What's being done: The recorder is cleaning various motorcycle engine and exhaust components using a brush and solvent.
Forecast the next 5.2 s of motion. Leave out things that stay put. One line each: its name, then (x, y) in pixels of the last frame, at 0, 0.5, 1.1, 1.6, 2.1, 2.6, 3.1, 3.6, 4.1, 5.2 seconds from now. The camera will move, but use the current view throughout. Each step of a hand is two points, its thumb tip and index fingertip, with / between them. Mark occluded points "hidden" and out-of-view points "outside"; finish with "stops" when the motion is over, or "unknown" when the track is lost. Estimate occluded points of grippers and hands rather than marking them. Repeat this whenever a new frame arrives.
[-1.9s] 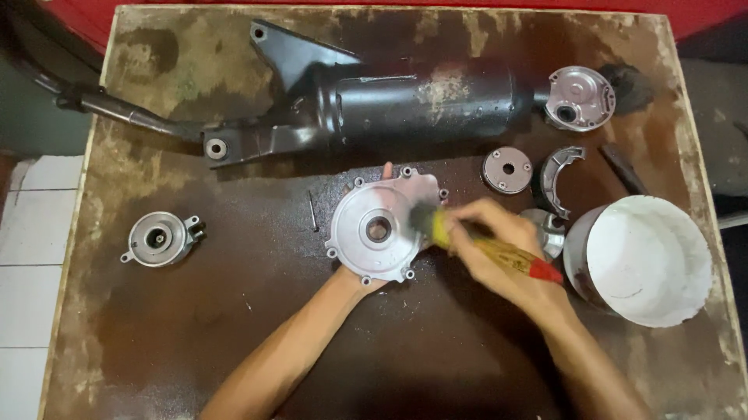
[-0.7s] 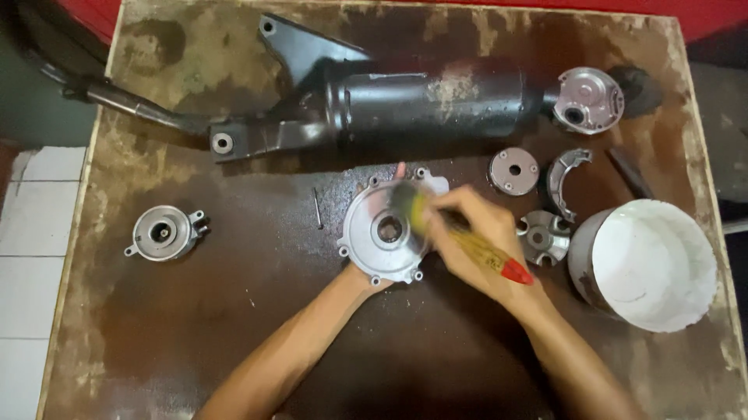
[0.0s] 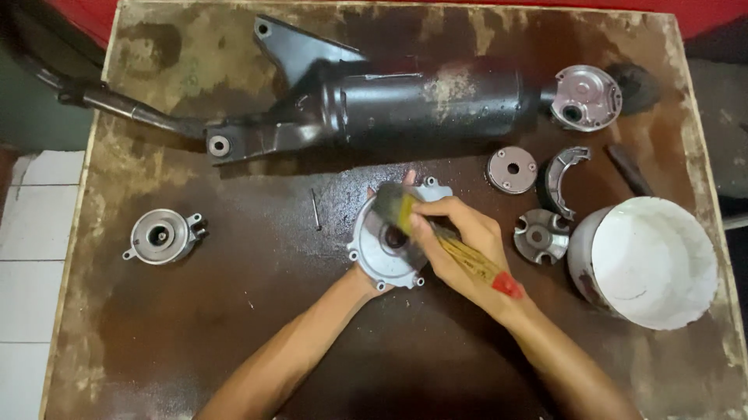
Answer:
paintbrush with red-tipped wooden handle: (446, 244) (464, 242) (491, 239) (492, 235) (483, 247) (469, 262) (463, 276) (456, 259) (452, 256) (467, 263)
silver gearbox cover with bolt lugs: (401, 233) (392, 231) (385, 229) (381, 230) (389, 232) (394, 235) (394, 236) (399, 235) (401, 237) (385, 228)
left hand: (383, 201)/(408, 189) (390, 208)/(400, 174) (380, 203)/(388, 169) (380, 200)/(386, 166) (389, 215)/(389, 175) (401, 213)/(400, 170) (394, 201)/(425, 194) (401, 214)/(408, 179) (406, 212)/(415, 181) (386, 202)/(385, 168)
right hand: (416, 218)/(418, 208) (430, 221)/(430, 211) (455, 226)/(452, 213) (458, 214)/(457, 201) (444, 233)/(441, 221) (429, 262)/(423, 257) (422, 281)/(415, 273) (418, 254)/(416, 236) (415, 238)/(414, 225) (429, 262)/(414, 242)

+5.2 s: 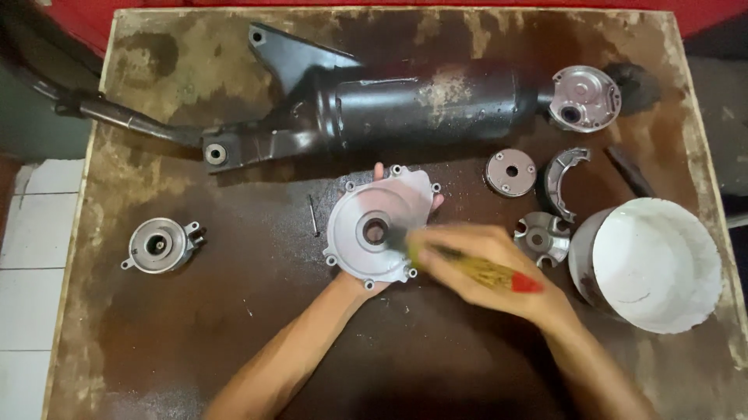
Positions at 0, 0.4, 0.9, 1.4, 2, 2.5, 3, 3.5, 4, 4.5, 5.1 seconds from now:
paintbrush with red-tipped wooden handle: (463, 261) (479, 245) (477, 259) (474, 258) (472, 256) (466, 260) (457, 256) (459, 253) (462, 253) (465, 250) (467, 263)
silver gearbox cover with bolt lugs: (381, 226) (380, 226) (383, 228) (379, 230) (381, 228) (386, 231) (389, 231) (396, 237) (402, 239) (401, 239) (385, 233)
left hand: (381, 201)/(380, 166) (375, 201)/(383, 168) (375, 199)/(392, 172) (378, 194)/(405, 171) (388, 213)/(388, 167) (387, 201)/(397, 169) (396, 214)/(403, 175) (398, 190)/(413, 201) (402, 203)/(426, 203) (394, 205)/(422, 185) (388, 200)/(394, 168)
right hand: (424, 261)/(409, 241) (446, 246)/(428, 220) (438, 258)/(424, 241) (431, 257)/(414, 240) (434, 255)/(417, 240) (426, 257)/(411, 234) (419, 254)/(404, 229) (421, 243)/(410, 215) (426, 231)/(419, 204) (430, 229)/(425, 196) (425, 258)/(414, 238)

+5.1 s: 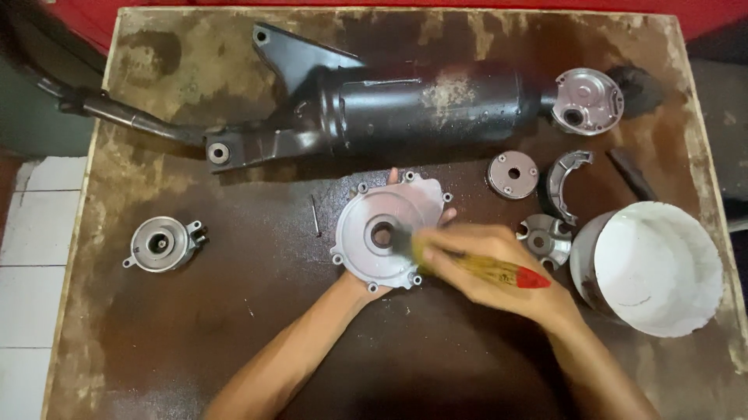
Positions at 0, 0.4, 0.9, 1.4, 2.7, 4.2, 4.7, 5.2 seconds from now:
paintbrush with red-tipped wooden handle: (470, 261) (474, 264) (480, 297) (473, 297) (622, 242) (513, 252) (512, 261) (508, 264)
silver gearbox cover with bolt lugs: (389, 231) (383, 234) (409, 265) (393, 283) (232, 361) stops
round metal clutch disc with centre hole: (512, 175) (512, 175) (512, 175) (512, 175) (436, 183) (439, 219) (440, 223) (441, 225)
left hand: (392, 200)/(398, 169) (355, 192)/(402, 172) (449, 239)/(461, 210) (425, 276)/(419, 228) (442, 197)/(436, 159) (405, 191)/(445, 181) (408, 194)/(443, 183) (409, 196)/(445, 184)
right hand: (429, 257)/(417, 236) (433, 243)/(427, 220) (446, 278)/(448, 262) (445, 292)/(438, 279) (595, 231)/(586, 218) (492, 223)/(486, 213) (487, 236)/(482, 231) (486, 240)/(478, 233)

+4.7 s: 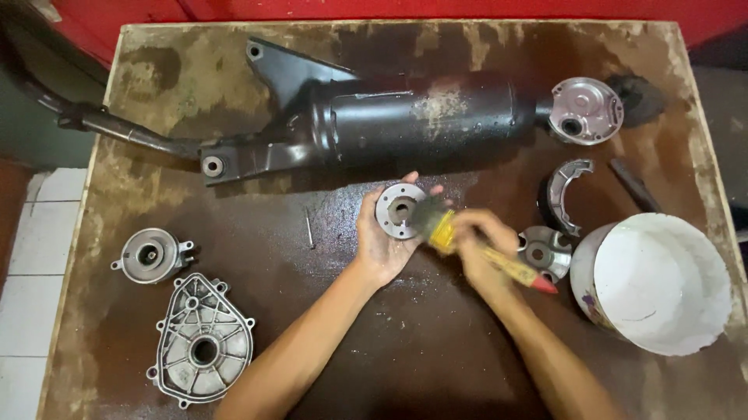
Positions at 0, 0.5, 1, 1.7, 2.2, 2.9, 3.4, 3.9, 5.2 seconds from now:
paintbrush with red-tipped wooden handle: (483, 251) (479, 253) (472, 251) (467, 242) (462, 258) (455, 265) (464, 253) (470, 245) (461, 259)
left hand: (380, 187)/(416, 176) (381, 188)/(417, 176) (382, 195)/(419, 181) (383, 187)/(416, 182) (386, 185)/(410, 185) (387, 183)/(426, 180) (389, 186)/(428, 183) (390, 187)/(423, 169) (360, 174)/(430, 177)
right hand: (459, 227)/(453, 221) (458, 230)/(450, 224) (452, 228)/(446, 225) (443, 222)/(451, 207) (437, 237)/(441, 222) (427, 245)/(431, 233) (436, 229)/(440, 219) (445, 221)/(446, 211) (441, 234)/(448, 227)

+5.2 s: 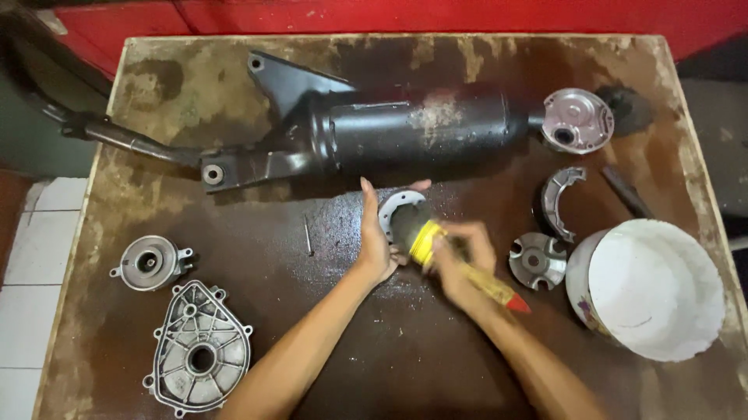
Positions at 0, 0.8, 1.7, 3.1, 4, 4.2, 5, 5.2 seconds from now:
paintbrush with red-tipped wooden handle: (459, 264) (473, 260) (496, 248) (488, 239) (484, 234) (483, 234) (484, 249) (480, 253)
round metal clutch disc with centre hole: (404, 217) (406, 220) (408, 232) (405, 235) (406, 240) stops
left hand: (360, 180)/(428, 183) (387, 196)/(421, 203) (426, 267)/(407, 204) (416, 271)/(395, 209) (410, 281)/(396, 213) stops
right hand: (440, 240)/(446, 232) (443, 241)/(450, 233) (463, 223)/(465, 217) (456, 215)/(454, 210) (451, 215)/(452, 207) (449, 216)/(447, 210) (448, 233)/(448, 231) (449, 243)/(448, 242)

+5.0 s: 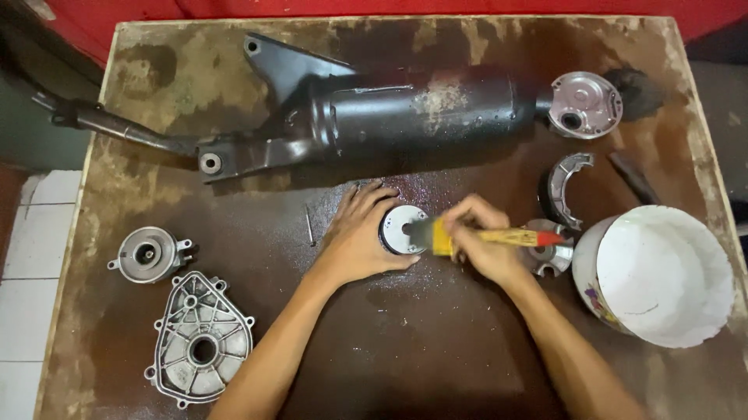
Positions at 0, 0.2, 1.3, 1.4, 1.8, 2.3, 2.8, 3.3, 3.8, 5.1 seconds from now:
paintbrush with red-tipped wooden handle: (485, 237) (481, 241) (482, 228) (475, 242) (477, 243) (461, 238) (482, 223) (483, 220) (478, 220) (464, 239)
right hand: (448, 221)/(448, 219) (449, 231)/(448, 231) (449, 208)/(448, 206) (438, 228)/(437, 224) (446, 227)/(459, 224) (434, 231)/(442, 227) (449, 211)/(461, 208) (455, 203)/(464, 204) (450, 203)/(462, 203) (435, 231)/(444, 230)

